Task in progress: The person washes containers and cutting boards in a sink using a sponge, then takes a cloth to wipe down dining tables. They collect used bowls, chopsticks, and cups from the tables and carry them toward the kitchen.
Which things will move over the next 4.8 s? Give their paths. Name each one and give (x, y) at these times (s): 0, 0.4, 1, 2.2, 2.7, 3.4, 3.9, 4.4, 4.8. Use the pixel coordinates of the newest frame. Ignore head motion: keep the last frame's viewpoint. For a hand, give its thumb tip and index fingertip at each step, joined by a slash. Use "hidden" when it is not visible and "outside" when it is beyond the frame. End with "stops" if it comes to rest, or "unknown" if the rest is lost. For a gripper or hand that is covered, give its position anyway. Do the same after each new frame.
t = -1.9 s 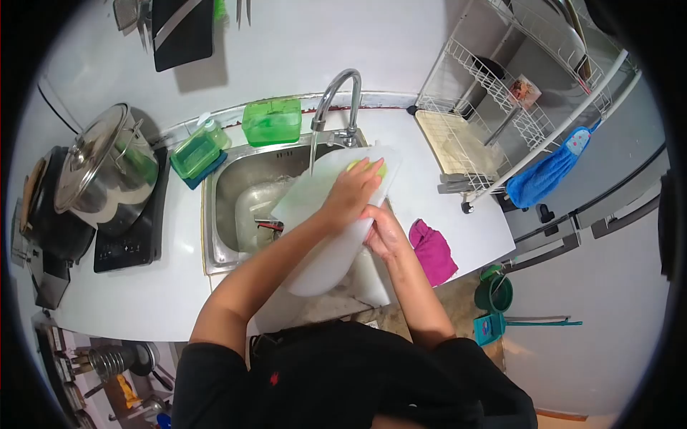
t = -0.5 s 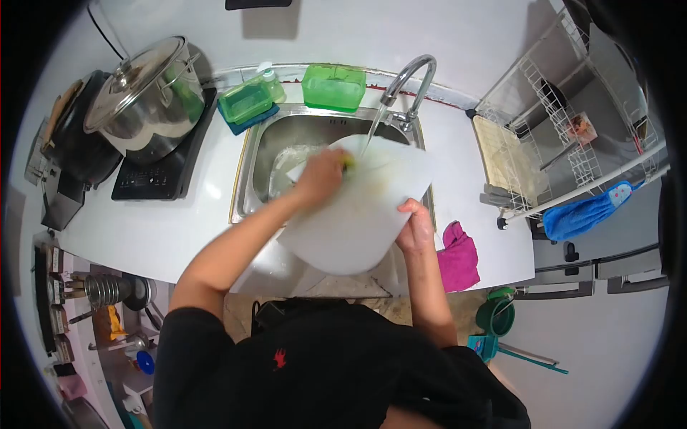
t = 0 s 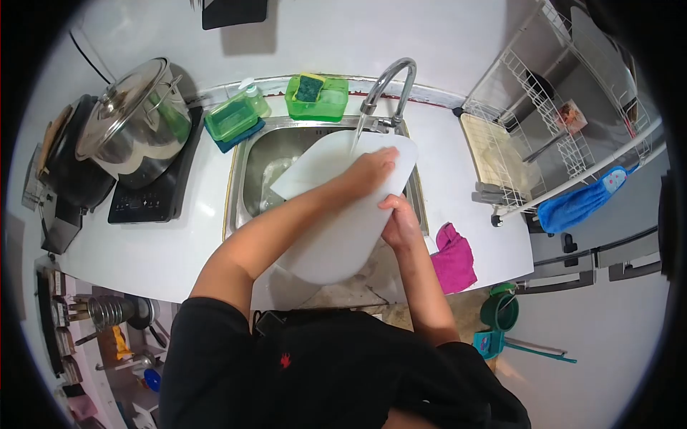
white plastic cutting board: (341, 206) (337, 206) (263, 193) (357, 180) (357, 176) (308, 168) (316, 149) (259, 143) (247, 177)
left hand: (391, 165)/(396, 155) (391, 166)/(384, 154) (235, 175)/(241, 155) (401, 153)/(390, 135) (379, 140)/(380, 150) (283, 167)/(290, 150) (275, 135)/(279, 119) (196, 169)/(194, 143) (174, 206)/(152, 188)
right hand: (383, 203)/(371, 181) (376, 208)/(371, 182) (336, 165)/(320, 164) (423, 175)/(427, 167) (351, 201)/(372, 188) (344, 165)/(336, 163) (275, 114)/(296, 87) (346, 138)/(330, 144) (343, 150)/(322, 157)

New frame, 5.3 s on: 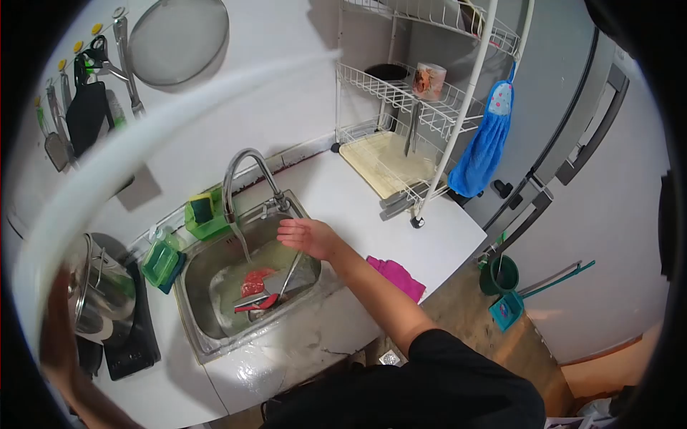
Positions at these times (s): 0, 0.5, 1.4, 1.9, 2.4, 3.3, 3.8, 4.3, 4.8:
white plastic cutting board: (134, 145) (311, 154) (333, 156) (358, 149) stops
clear plastic container with gray edge: (404, 134) (396, 140) (414, 123) (408, 122) (406, 129) (403, 139) stops
left hand: (57, 264)/(42, 243) (266, 160)/(300, 139) (306, 154)/(325, 147) (325, 146)/(336, 133) (308, 165)/(294, 144) (250, 257)/(256, 258) (267, 264)/(266, 267) (255, 279)/(258, 270) (331, 170)/(334, 181)
right hand: (295, 219)/(282, 223) (395, 171)/(393, 161) (404, 116)/(431, 110) (393, 118)/(406, 115) (385, 137)/(398, 122) (257, 243)/(255, 248) (261, 226)/(262, 224) (282, 247)/(276, 227) (384, 266)/(377, 250)

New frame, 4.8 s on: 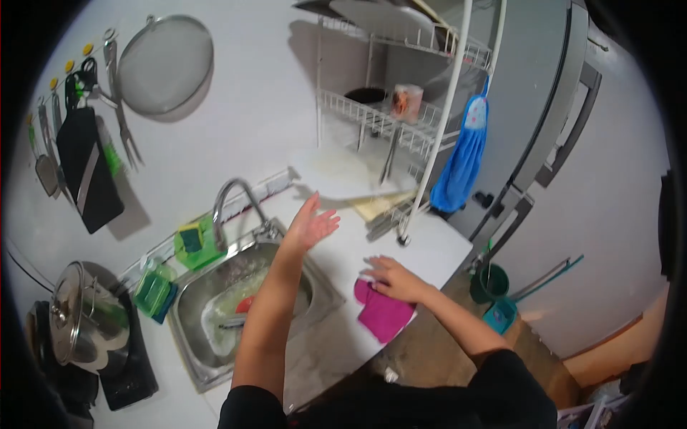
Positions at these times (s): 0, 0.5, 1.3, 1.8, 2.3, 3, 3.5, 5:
white plastic cutting board: (349, 175) (316, 169) outside hidden hidden hidden hidden hidden
magenta cloth: (384, 310) (384, 310) (384, 310) (384, 310) (384, 310) (295, 287) (277, 330) (249, 294)
left hand: (318, 197)/(320, 206) (292, 181)/(290, 181) outside unknown
right hand: (375, 285)/(366, 271) (439, 145)/(427, 131) outside unknown

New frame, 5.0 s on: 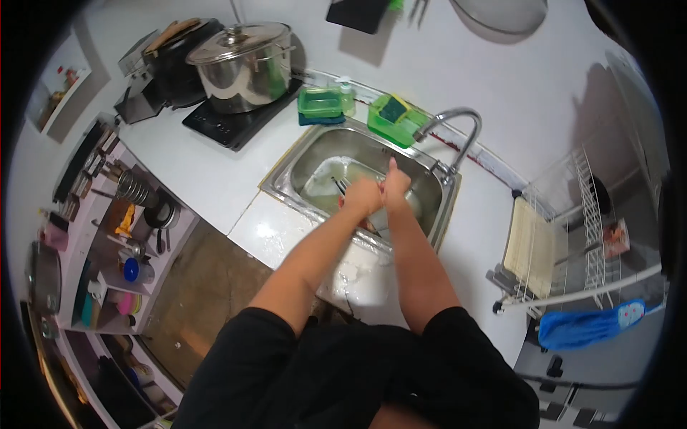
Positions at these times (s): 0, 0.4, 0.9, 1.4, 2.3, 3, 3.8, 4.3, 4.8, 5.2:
magenta cloth: (381, 189) (298, 220) outside outside hidden hidden hidden hidden hidden hidden
left hand: (385, 194)/(375, 194) (305, 243)/(290, 224) outside outside unknown
right hand: (391, 158)/(386, 173) (286, 206)/(285, 204) outside outside unknown

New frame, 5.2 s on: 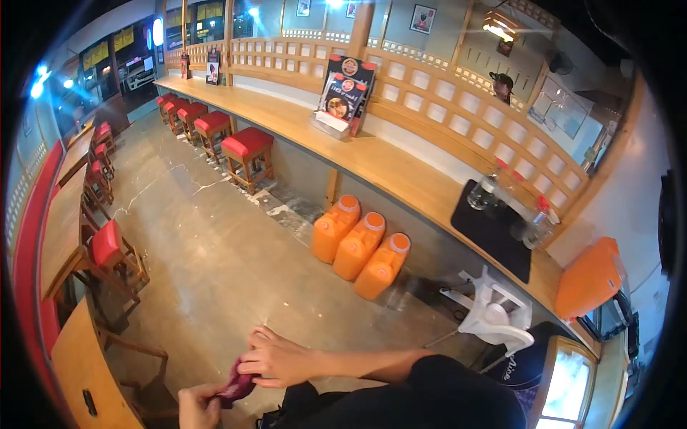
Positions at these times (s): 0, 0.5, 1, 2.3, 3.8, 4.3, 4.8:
magenta cloth: (236, 384) (183, 175) (138, 134) (105, 117) (89, 111) (87, 113) (84, 124)
left hand: (213, 399)/(224, 386) (162, 177)/(172, 165) (127, 136)/(133, 128) (103, 116)/(106, 113) (88, 110)/(87, 109) (86, 112)/(85, 111) (83, 123)/(83, 123)
right hand: (258, 380)/(250, 372) (195, 173)/(189, 169) (141, 124)/(138, 123) (109, 112)/(107, 111) (104, 112)/(103, 113) (99, 110)/(99, 111) (87, 120)/(86, 120)

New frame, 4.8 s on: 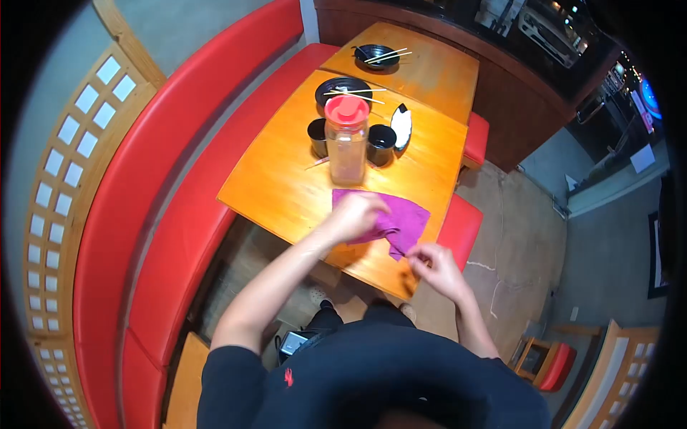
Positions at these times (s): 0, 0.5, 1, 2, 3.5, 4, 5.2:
magenta cloth: (384, 220) (286, 209) (277, 157) (277, 147) stops
chopstick wrapper: (317, 164) (317, 164) (302, 170) (273, 152) (294, 96) (391, 43) (386, 67)
left hand: (373, 216)/(382, 212) (289, 218)/(302, 210) (255, 142)/(258, 142) (256, 136)/(256, 146) (282, 70)/(286, 76) (366, 37)/(367, 38) (364, 47)/(363, 48)
right hand: (415, 262)/(412, 259) (337, 208)/(332, 201) (303, 167)/(304, 165) (264, 144)/(274, 140) (283, 71)/(286, 69) (360, 36)/(376, 44) (375, 72)/(385, 76)

